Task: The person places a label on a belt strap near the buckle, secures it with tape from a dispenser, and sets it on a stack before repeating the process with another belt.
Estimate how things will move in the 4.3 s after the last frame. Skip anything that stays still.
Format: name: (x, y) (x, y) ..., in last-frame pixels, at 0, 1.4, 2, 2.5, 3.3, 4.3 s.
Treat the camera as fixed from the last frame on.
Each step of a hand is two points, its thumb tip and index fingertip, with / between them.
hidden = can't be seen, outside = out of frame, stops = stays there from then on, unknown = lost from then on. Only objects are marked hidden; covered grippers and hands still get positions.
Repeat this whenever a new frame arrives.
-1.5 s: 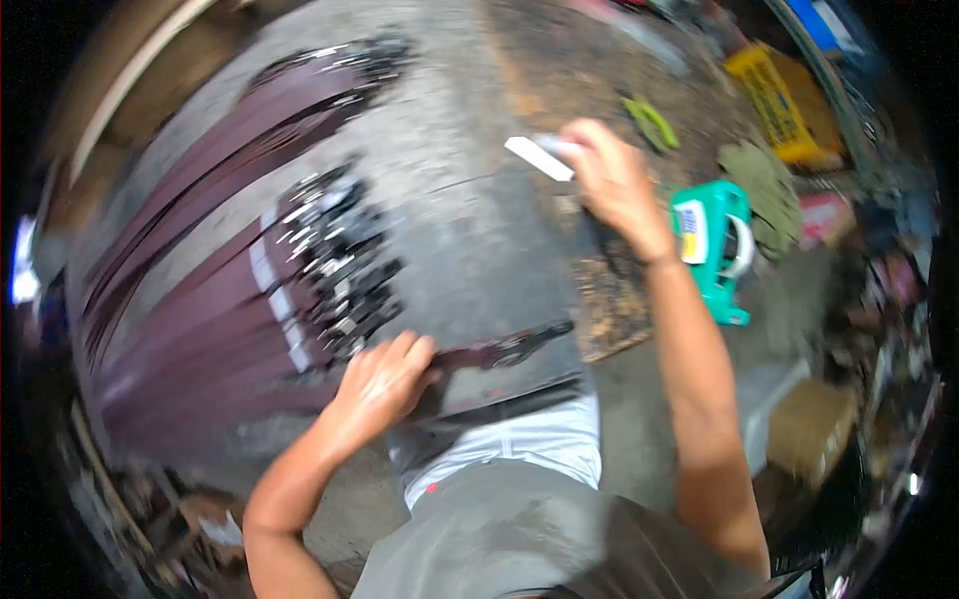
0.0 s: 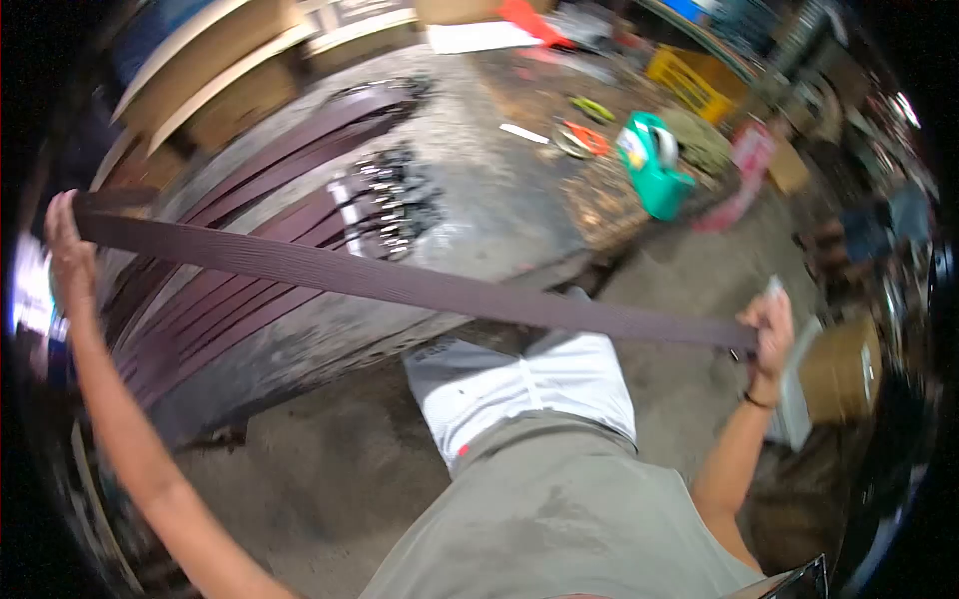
brown leather belt with buckle: (375, 280) (394, 278) (373, 331) (372, 333) (374, 331) (378, 327)
white paper label strip: (775, 286) (549, 197) (565, 194) (555, 199) (529, 319) (534, 319)
left hand: (68, 231)/(67, 191) (534, 278)/(536, 250) (535, 311)/(540, 313) (536, 315)/(541, 321) (545, 325)/(544, 320) (536, 325)/(543, 323)
right hand: (772, 303)/(763, 290) (557, 199)/(560, 190) (594, 206)/(593, 199) (571, 202)/(580, 194) (549, 316)/(554, 306) (551, 313)/(556, 301)

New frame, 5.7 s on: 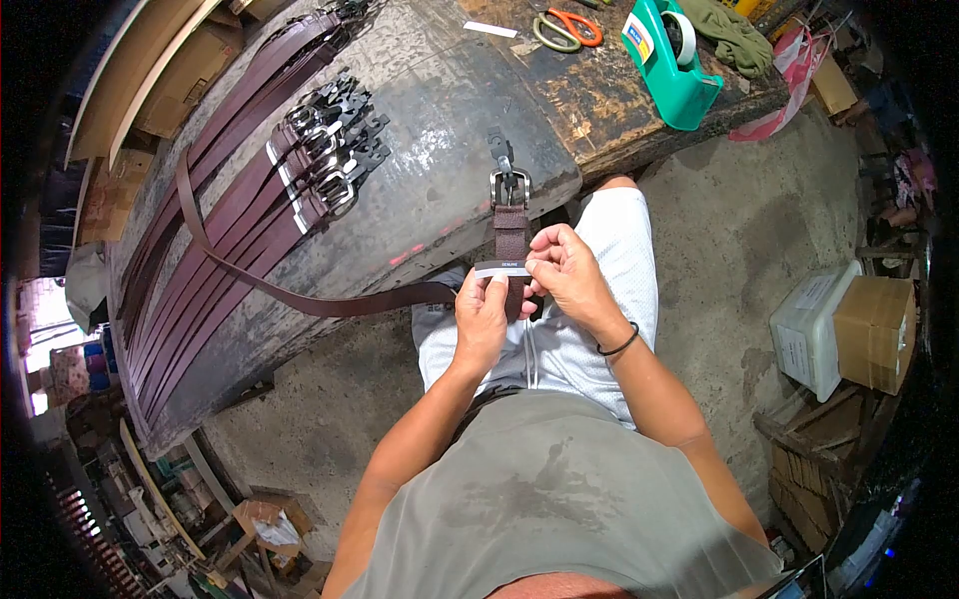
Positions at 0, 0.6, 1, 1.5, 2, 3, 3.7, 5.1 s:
left hand: (501, 273)/(512, 269) (501, 275)/(513, 271) (494, 269)/(502, 273) (492, 267)/(500, 270) (493, 266)/(506, 270) (492, 267)/(499, 266) (488, 263)/(499, 268) (514, 254)/(522, 262)
right hand: (531, 263)/(534, 248) (523, 265)/(526, 268) (520, 266)/(526, 271) (522, 264)/(525, 269) (523, 266)/(525, 269) (519, 266)/(523, 270) (519, 265)/(524, 271) (519, 244)/(518, 254)

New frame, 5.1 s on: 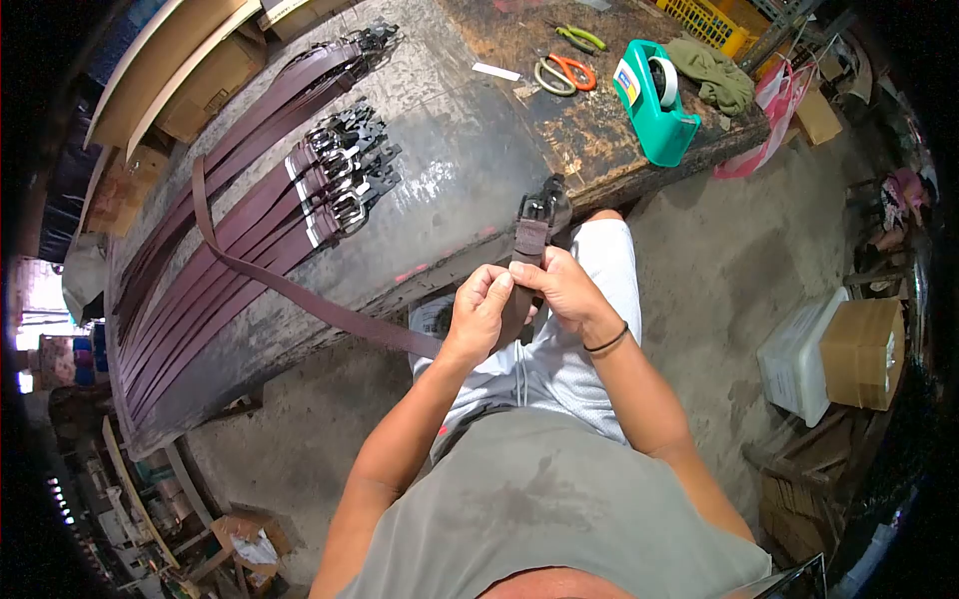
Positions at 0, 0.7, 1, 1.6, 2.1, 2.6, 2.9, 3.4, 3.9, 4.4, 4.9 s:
right hand: (514, 263)/(513, 274) (526, 279)/(526, 285) stops

